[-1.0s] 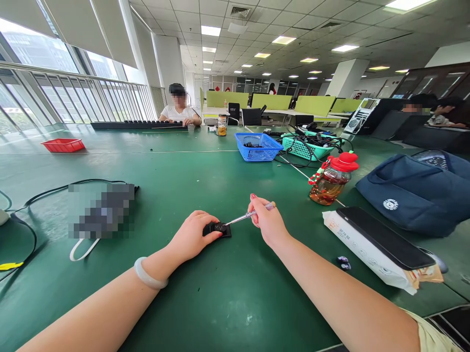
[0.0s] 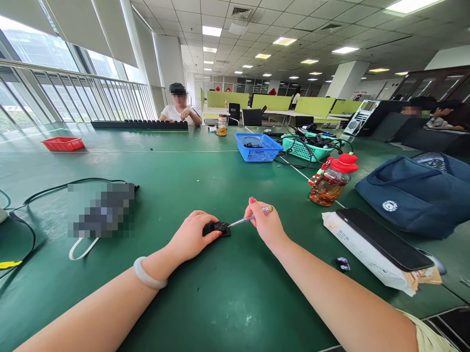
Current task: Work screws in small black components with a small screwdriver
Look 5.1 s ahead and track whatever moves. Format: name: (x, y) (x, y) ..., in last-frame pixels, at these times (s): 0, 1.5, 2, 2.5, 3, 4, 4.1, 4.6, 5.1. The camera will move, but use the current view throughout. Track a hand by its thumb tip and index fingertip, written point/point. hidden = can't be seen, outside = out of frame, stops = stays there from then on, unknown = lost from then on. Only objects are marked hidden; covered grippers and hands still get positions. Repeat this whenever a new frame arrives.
small clear-handled screwdriver: (252, 217) (243, 226) (244, 228) (241, 242) (240, 236) (236, 256) (238, 253) (242, 245) (242, 245)
right hand: (249, 197)/(248, 221) (231, 226)/(236, 235) (231, 225)/(238, 234) (229, 235)/(239, 245) (226, 234)/(233, 240) (224, 249)/(233, 255) (226, 246)/(235, 254) (229, 239)/(239, 249) (229, 239)/(238, 248)

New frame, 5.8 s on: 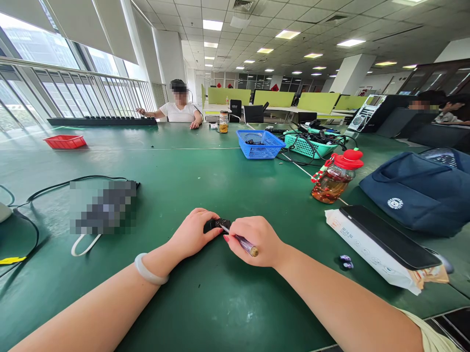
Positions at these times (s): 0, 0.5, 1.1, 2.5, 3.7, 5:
small clear-handled screwdriver: (242, 241) (241, 240) (241, 239) (240, 236) (239, 235) (249, 230)
right hand: (230, 235)/(240, 245) (230, 235)/(239, 244) (230, 235)/(239, 244) (229, 233)/(239, 242) (229, 233)/(234, 240) (235, 224)/(245, 234)

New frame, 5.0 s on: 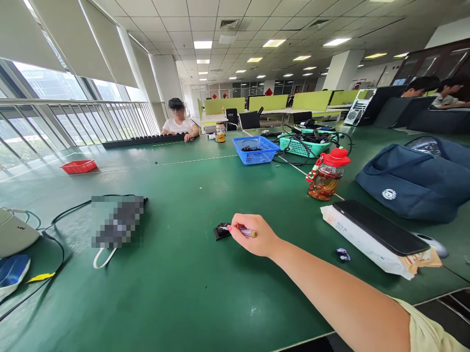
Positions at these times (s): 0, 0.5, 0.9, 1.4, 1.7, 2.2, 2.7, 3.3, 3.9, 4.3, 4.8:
small clear-handled screwdriver: (244, 231) (240, 232) (240, 234) (240, 232) (241, 229) (235, 234) (237, 223) (231, 239) (240, 223) (236, 228) (234, 226)
right hand: (231, 227)/(241, 234) (229, 228)/(239, 235) (228, 230)/(237, 238) (228, 230)/(237, 237) (227, 228)/(235, 235) (223, 236)/(228, 238) (229, 223)/(229, 230) (223, 240)/(224, 244) (232, 222)/(232, 228) (229, 228)/(228, 234) (228, 228)/(232, 226)

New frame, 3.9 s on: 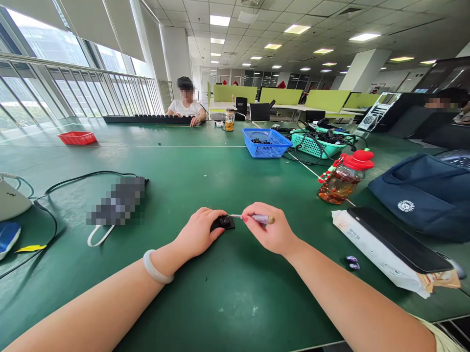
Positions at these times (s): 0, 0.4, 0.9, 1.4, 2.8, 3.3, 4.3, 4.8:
small clear-handled screwdriver: (254, 218) (249, 223) (247, 220) (247, 222) (254, 227) (249, 233) (244, 249) (244, 244)
right hand: (246, 216)/(244, 223) (241, 222)/(239, 229) (240, 222)/(244, 221) (240, 221)/(245, 224) (245, 220)/(254, 232) (240, 227)/(249, 239) (231, 250)/(240, 252) (231, 244)/(241, 248)

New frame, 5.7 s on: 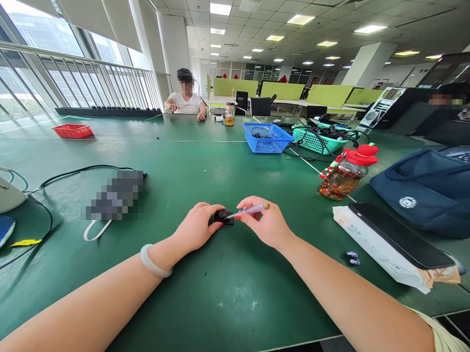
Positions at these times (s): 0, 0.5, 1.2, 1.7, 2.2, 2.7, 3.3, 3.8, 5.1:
small clear-handled screwdriver: (248, 210) (244, 228) (256, 198) (254, 199) (254, 200) (249, 203) (256, 200) (256, 199) (250, 203)
right hand: (236, 214)/(239, 211) (231, 228)/(232, 230) (250, 196)/(262, 192) (248, 197)/(259, 195) (248, 196)/(259, 197) (244, 198)/(254, 200) (250, 196)/(260, 193) stops

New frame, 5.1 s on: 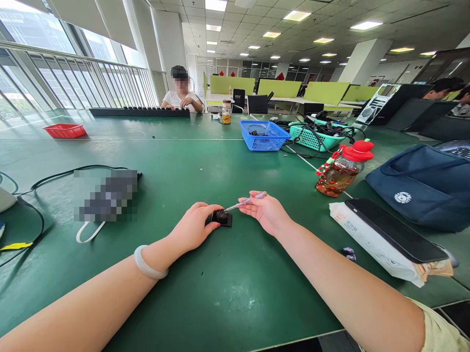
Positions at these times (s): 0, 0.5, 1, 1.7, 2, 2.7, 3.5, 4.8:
small clear-handled screwdriver: (246, 201) (246, 200) (247, 201) (248, 206) (251, 198) (237, 208) (244, 199) (241, 207)
right hand: (247, 196)/(253, 193) (248, 194)/(254, 191) (250, 194)/(253, 193) (249, 192)/(253, 193) (253, 188)/(255, 180) (236, 211)/(229, 192) (239, 200)/(243, 185) (242, 207)/(239, 195)

